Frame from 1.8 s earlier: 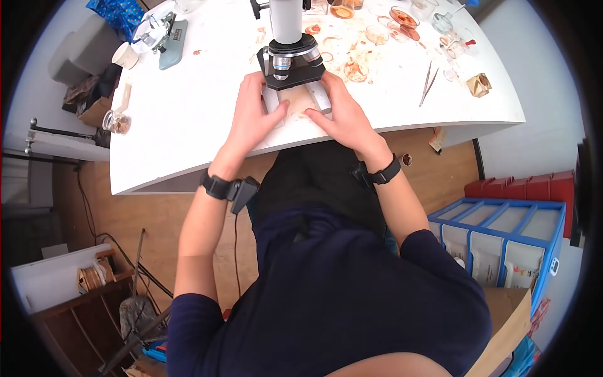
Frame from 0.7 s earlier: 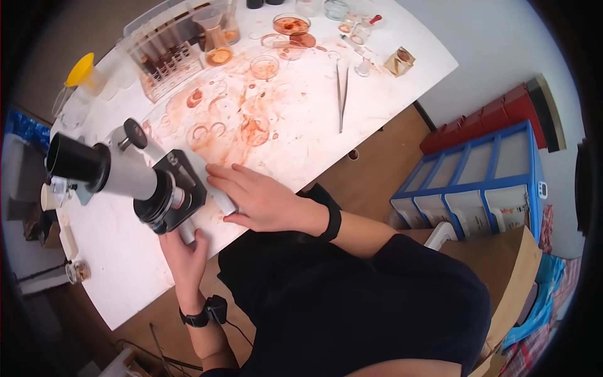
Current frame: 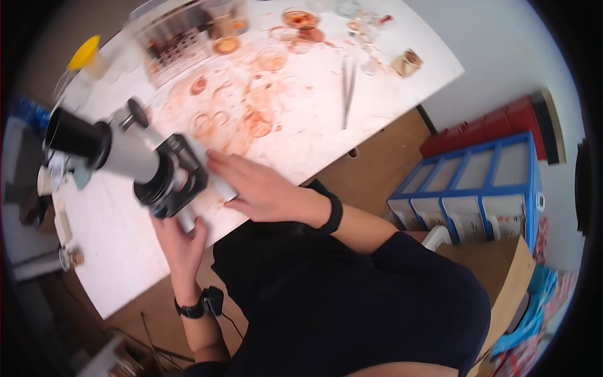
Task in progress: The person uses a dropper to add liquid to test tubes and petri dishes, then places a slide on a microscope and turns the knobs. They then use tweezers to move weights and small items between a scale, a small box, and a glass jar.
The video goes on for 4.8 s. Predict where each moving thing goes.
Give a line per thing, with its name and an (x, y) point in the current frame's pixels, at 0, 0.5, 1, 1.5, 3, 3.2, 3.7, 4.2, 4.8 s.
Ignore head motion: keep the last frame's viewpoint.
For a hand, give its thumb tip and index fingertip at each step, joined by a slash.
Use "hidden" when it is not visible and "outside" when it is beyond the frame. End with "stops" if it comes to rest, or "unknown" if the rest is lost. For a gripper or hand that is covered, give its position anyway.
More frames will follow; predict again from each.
white and black microscope: (155, 172) (171, 159) (172, 164) (165, 164) stops
left hand: (195, 221)/(169, 193) (195, 220)/(172, 191) (194, 220)/(171, 189) (178, 232)/(141, 194) (146, 196)/(136, 170) (146, 195)/(138, 171) (140, 196)/(131, 172) (128, 192)/(131, 170) (122, 179)/(130, 165)
right hand: (230, 205)/(212, 163) (225, 203)/(210, 165) (227, 201)/(208, 165) (224, 194)/(212, 151) (192, 157)/(175, 134) (193, 155)/(175, 132) (196, 148)/(176, 132) (199, 135)/(179, 130) (194, 118)/(174, 115)

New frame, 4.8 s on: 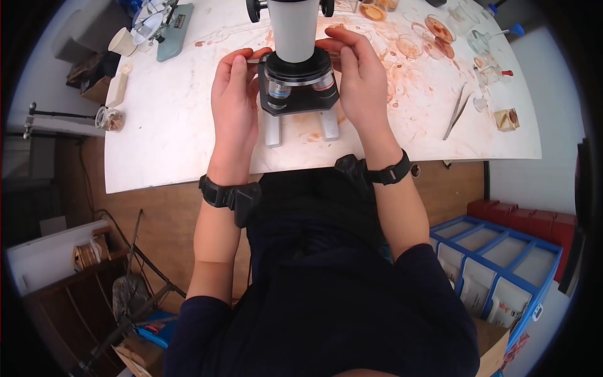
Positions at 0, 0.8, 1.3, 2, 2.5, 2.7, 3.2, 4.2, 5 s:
glass slide with orange specimen: hidden hidden hidden hidden (385, 100) (410, 81) (424, 44) (431, 37) hidden
left hand: (236, 57)/(250, 51) (254, 78)/(249, 61) (259, 82)/(253, 60) (238, 85)/(243, 62) (190, 127)/(182, 101) (186, 135)/(183, 106) (190, 136)/(187, 109) (195, 137)/(190, 110) (228, 131)/(212, 99)
right hand: (347, 46)/(328, 33) (336, 72)/(361, 44) (328, 78)/(354, 45) (338, 87)/(345, 63) (407, 103)/(400, 89) (430, 89)/(423, 79) (433, 55)/(431, 50) (427, 51)/(427, 51) (334, 94)/(352, 43)

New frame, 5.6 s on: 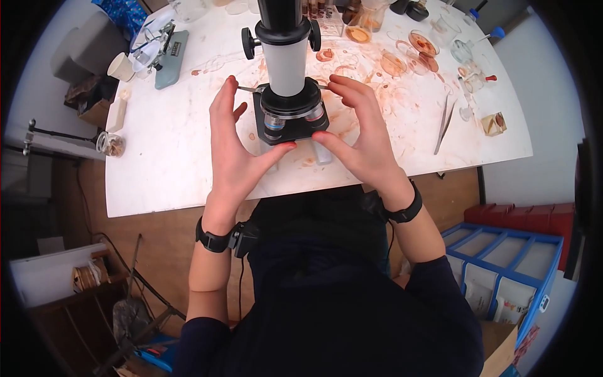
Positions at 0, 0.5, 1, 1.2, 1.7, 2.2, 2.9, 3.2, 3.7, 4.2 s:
white and black microscope: (288, 92) (289, 93) (288, 94) (288, 93) (287, 94) (287, 94) (284, 96) (282, 95) (229, 21) outside
left hand: (293, 147)/(231, 78) (294, 144)/(241, 92) (288, 144)/(247, 110) (287, 143)/(244, 114) (235, 131)/(224, 100) (256, 65)/(262, 51) (274, 57)/(270, 50) (267, 55)/(266, 48) outside outside
right hand: (315, 136)/(333, 85) (316, 137)/(328, 99) (316, 136)/(330, 102) (316, 136)/(335, 104) (336, 152)/(350, 120) (348, 156)/(355, 132) (348, 157)/(349, 138) (347, 156)/(348, 139) (347, 156)/(347, 143) (345, 157)/(344, 149)

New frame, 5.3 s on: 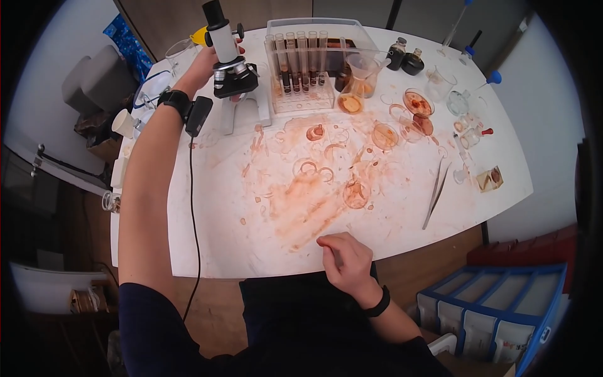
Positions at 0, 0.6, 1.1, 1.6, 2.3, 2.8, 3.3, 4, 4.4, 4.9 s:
left hand: (230, 46)/(237, 42) (232, 40)/(239, 37) (227, 45)/(236, 41) (216, 54)/(222, 48) (224, 106)/(223, 96) (235, 111)/(222, 97) (224, 110)/(219, 97) (222, 110)/(216, 96) (208, 136)/(194, 127) (169, 151)/(148, 150)

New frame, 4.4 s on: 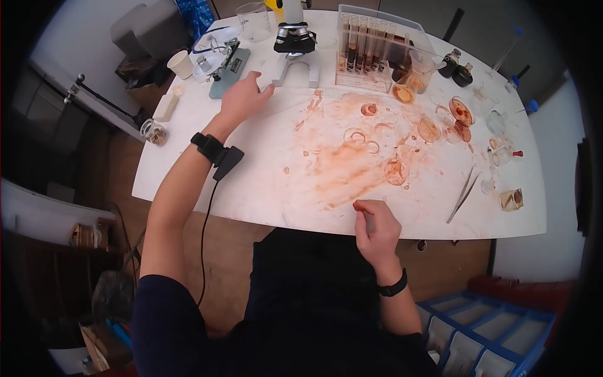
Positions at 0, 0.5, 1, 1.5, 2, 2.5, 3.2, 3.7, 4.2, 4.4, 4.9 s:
two-pan balance scale: (222, 67) (222, 67) (224, 65) (224, 63) (224, 70) (217, 97) (251, 147) (308, 156) (340, 152) stops
left hand: (270, 87)/(256, 78) (223, 95)/(200, 92) (242, 86)/(211, 84) (239, 86)/(214, 79) (238, 94)/(211, 88) (228, 129)/(203, 121) (242, 189)/(232, 154) (279, 188)/(280, 144) (307, 176)/(317, 140) (299, 174)/(321, 133) (308, 177)/(315, 140)

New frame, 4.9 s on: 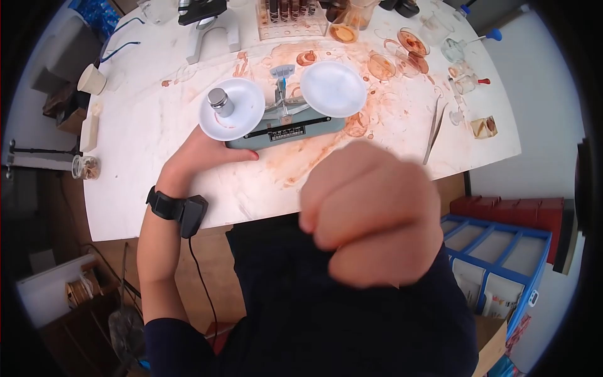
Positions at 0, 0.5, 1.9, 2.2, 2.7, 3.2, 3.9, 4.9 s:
two-pan balance scale: (284, 115) (284, 117) (281, 116) (282, 115) (281, 112) (287, 112) (281, 121) (217, 116)
left hand: (254, 157)/(251, 110) (254, 155)/(250, 113) (249, 152)/(249, 105) (253, 149)/(248, 112) (258, 157)/(253, 98) (264, 148)/(258, 112) (260, 158)/(255, 121) (206, 160)/(188, 123)
right hand: (325, 239)/(347, 257) (273, 328)/(310, 343) (336, 65)/(335, 66) (327, 63)/(317, 62) (341, 50)/(317, 54) (351, 54)/(330, 57) (342, 60)/(320, 64) (322, 108)/(318, 105)

